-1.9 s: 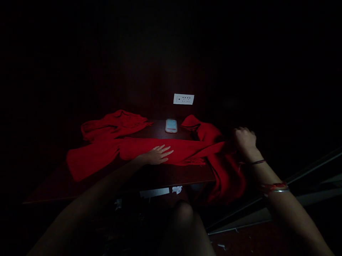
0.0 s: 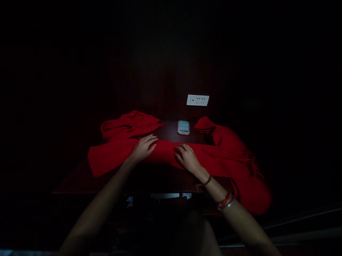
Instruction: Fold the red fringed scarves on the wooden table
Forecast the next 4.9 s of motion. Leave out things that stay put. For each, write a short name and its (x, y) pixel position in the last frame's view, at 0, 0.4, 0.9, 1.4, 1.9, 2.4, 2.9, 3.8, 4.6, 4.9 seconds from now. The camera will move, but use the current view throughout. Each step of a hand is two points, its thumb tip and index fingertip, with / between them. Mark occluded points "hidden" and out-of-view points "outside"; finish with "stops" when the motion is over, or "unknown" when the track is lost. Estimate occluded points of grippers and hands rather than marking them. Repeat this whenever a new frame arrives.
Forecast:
folded red fringed scarf: (175, 154) (176, 153) (176, 154) (175, 155) (171, 155) (170, 155) (171, 156) (169, 157) stops
left hand: (157, 144)/(159, 139) (170, 151)/(175, 148) (169, 154)/(176, 150) (149, 136)/(154, 130) (123, 161)/(130, 157) (128, 163)/(134, 154) (121, 162)/(129, 161) (133, 155)/(127, 156) (130, 166)/(129, 157) (132, 154)/(130, 146)
right hand: (175, 154)/(174, 148) (178, 168)/(175, 169) (173, 165)/(171, 165) (177, 158)/(173, 154) (145, 164)/(143, 152) (144, 169)/(142, 159) (141, 159)/(140, 151) (169, 162)/(174, 149) (173, 169)/(167, 160) (172, 166)/(168, 157)

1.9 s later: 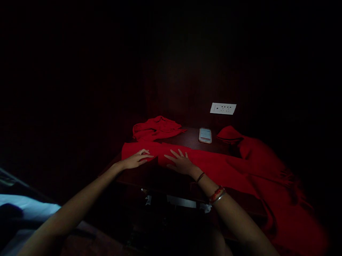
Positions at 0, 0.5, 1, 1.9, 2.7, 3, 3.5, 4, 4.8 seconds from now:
left hand: (148, 160)/(153, 157) (152, 163)/(157, 155) (146, 161)/(152, 161) (156, 156)/(152, 157) (153, 166)/(153, 157) (156, 155)/(155, 148) (168, 145)/(164, 144) (165, 144)/(162, 142) (164, 166)/(162, 152)
right hand: (167, 166)/(165, 155) (166, 171)/(164, 162) (164, 161)/(162, 154) (189, 168)/(194, 156) (193, 176)/(188, 166) (192, 172)/(189, 163) (190, 158)/(191, 152) (191, 158)/(191, 152) (179, 175)/(180, 160)

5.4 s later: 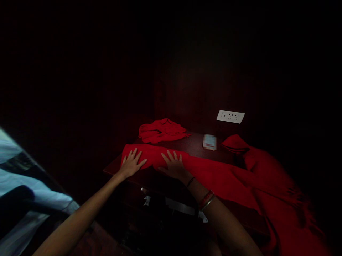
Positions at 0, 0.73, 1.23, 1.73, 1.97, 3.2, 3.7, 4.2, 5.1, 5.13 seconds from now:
folded red fringed scarf: (193, 170) (190, 166) (191, 164) (256, 165) (328, 181) (270, 188) (273, 185) (266, 185) (281, 195) (283, 197)
left hand: (145, 161)/(140, 152) (132, 154)/(130, 149) (131, 141)/(130, 126) (189, 97)/(190, 73) (219, 93)/(231, 72) (228, 141)/(229, 136) (228, 136)/(229, 135) unknown
right hand: (160, 168)/(164, 154) (171, 156)/(171, 154) (175, 151)/(170, 145) (246, 142)/(242, 125) (339, 147)/(337, 116) (272, 156)/(280, 151) (276, 151)/(283, 140) (270, 154)/(281, 147) (309, 204)/(306, 184) (308, 208)/(306, 185)

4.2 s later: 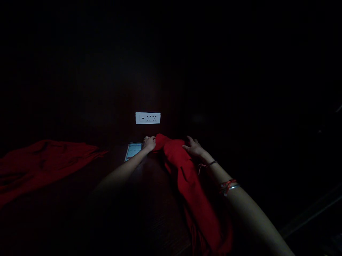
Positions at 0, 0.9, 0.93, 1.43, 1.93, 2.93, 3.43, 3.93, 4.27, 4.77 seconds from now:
folded red fringed scarf: (188, 174) (197, 186) (199, 187) (210, 184) (213, 199) (208, 201) (201, 197) (199, 193) (198, 184) (194, 191)
right hand: (183, 146)/(188, 137) (211, 186)/(206, 166) (211, 190)/(206, 167) (230, 177)/(237, 151) (238, 208)/(234, 167) (255, 253)/(229, 221) (231, 227)/(228, 213) (218, 188)/(213, 187) (221, 182)/(214, 174) (190, 171)/(193, 156)

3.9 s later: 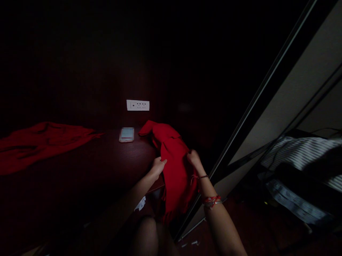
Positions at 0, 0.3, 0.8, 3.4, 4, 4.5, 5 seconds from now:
folded red fringed scarf: (175, 158) (175, 152) (171, 156) (164, 148) (165, 145) (168, 148) (166, 143)
left hand: (168, 160)/(169, 160) (171, 161)/(173, 161) (161, 149)/(158, 139) unknown
right hand: (189, 154)/(187, 155) (191, 150)/(188, 146) (169, 143)/(173, 133) (154, 138)/(156, 130) (153, 132)/(157, 126) unknown

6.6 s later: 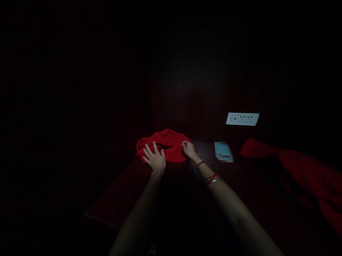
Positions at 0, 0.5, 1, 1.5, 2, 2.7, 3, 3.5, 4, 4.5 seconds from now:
folded red fringed scarf: (310, 178) (310, 178) (310, 178) (310, 178) (336, 207) outside (341, 221) outside stops
crumpled red fringed scarf: (165, 146) (176, 158) (176, 163) (176, 165) (176, 165) (177, 166) (177, 165) (175, 165) stops
left hand: (162, 150)/(153, 142) (179, 162)/(179, 153) (189, 165)/(189, 163) (190, 169)/(191, 157) (288, 190)/(279, 181) (320, 198)/(322, 195) (316, 207)/(317, 203) (225, 171)/(227, 169) (205, 165)/(204, 162) (218, 179)/(213, 171)
right hand: (183, 145)/(180, 145) (233, 163)/(232, 155) (216, 168)/(213, 159) (214, 165)/(213, 158) outside/(335, 175) outside outside (269, 164)/(262, 162) (226, 173)/(222, 172) (232, 168)/(229, 167)

